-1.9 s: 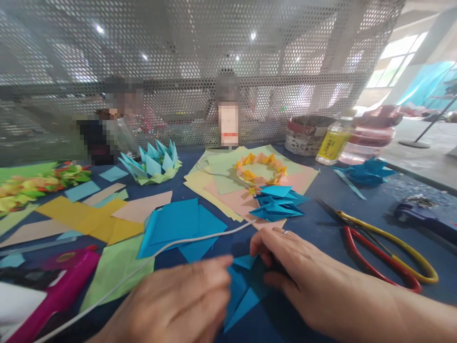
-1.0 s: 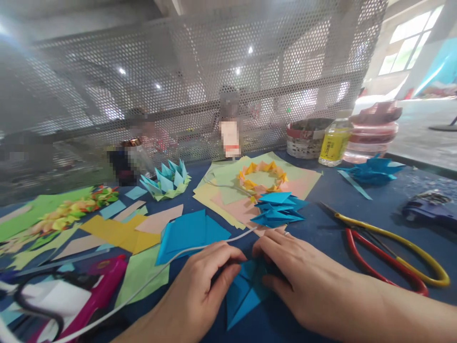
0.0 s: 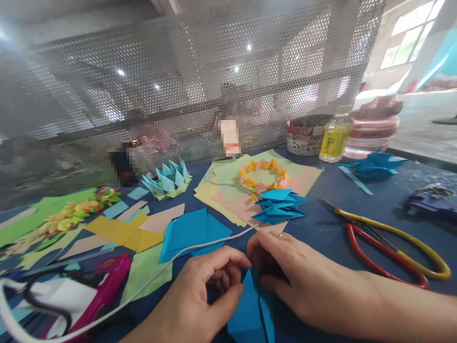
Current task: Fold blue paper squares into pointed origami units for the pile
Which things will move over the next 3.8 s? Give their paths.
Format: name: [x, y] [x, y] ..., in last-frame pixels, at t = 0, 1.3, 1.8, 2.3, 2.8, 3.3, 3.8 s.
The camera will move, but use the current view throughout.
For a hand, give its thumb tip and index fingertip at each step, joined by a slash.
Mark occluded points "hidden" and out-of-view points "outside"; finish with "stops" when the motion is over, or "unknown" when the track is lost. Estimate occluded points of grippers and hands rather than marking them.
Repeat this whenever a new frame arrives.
folded blue origami unit: [251, 310] [255, 292] [252, 295] [246, 293] [247, 289] [245, 287] [248, 291]
right hand: [270, 279]/[256, 269] [261, 264]/[246, 243] [268, 279]/[257, 279] [271, 325]/[273, 323] [270, 307]/[271, 313] [270, 307]/[264, 308] [282, 297]/[278, 313]

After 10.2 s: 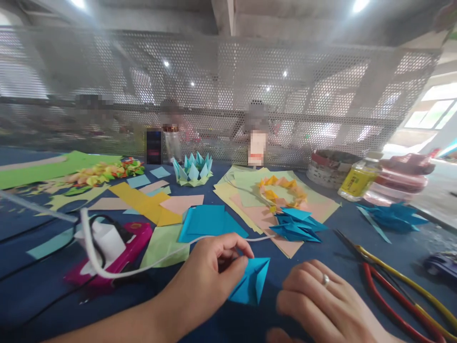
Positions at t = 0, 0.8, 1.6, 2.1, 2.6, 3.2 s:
folded blue origami unit: [250, 281] [261, 284] [255, 293] [256, 300] [252, 296] [254, 295]
left hand: [251, 257]/[252, 264] [241, 273]/[254, 282] [247, 291]/[255, 306] unknown
right hand: [273, 316]/[274, 309] [287, 275]/[275, 300] [265, 320]/[269, 322] [267, 313]/[273, 324] [270, 307]/[271, 313] [273, 313]/[273, 304]

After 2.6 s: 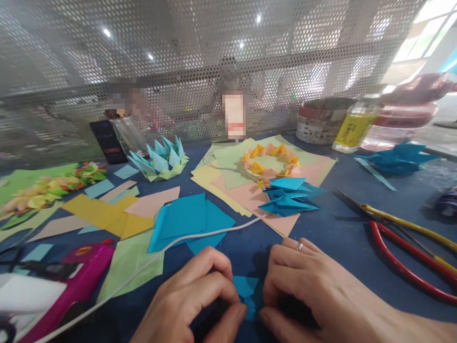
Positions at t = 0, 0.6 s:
right hand: [269, 300]/[270, 312] [274, 303]/[271, 300]

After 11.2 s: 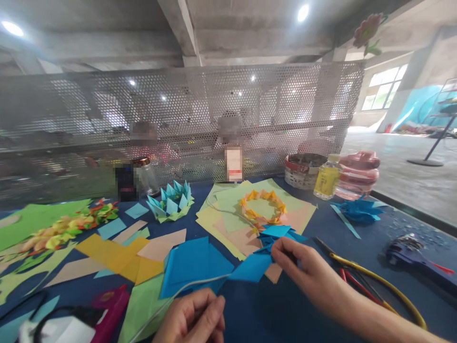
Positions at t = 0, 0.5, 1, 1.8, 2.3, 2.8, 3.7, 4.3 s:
folded blue origami unit: [251, 268] [270, 252] stops
blue paper square: [187, 266] [187, 266] [187, 266] [187, 266] [187, 266] [184, 263] [208, 264] [236, 314]
right hand: [270, 248]/[278, 267] [291, 221]/[292, 218] [273, 245]/[272, 245] [223, 266]/[215, 258] [194, 240]/[194, 231] [195, 244]/[195, 234] [231, 262]/[233, 238] [262, 284]/[249, 259]

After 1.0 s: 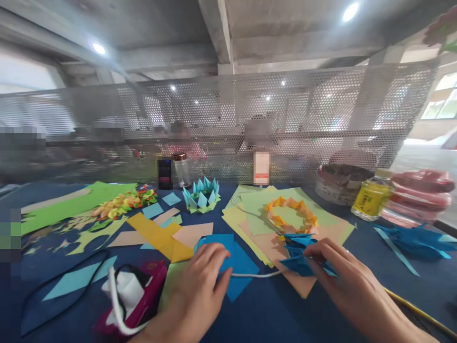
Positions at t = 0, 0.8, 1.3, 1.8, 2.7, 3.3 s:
blue paper square: [216, 244] [216, 244] [216, 244] [214, 255] [246, 260] [270, 316]
right hand: [308, 258]/[306, 259] [251, 267]/[243, 258] [222, 237]/[221, 227] [223, 240]/[223, 231] [265, 265]/[265, 241] [294, 296]/[281, 266]

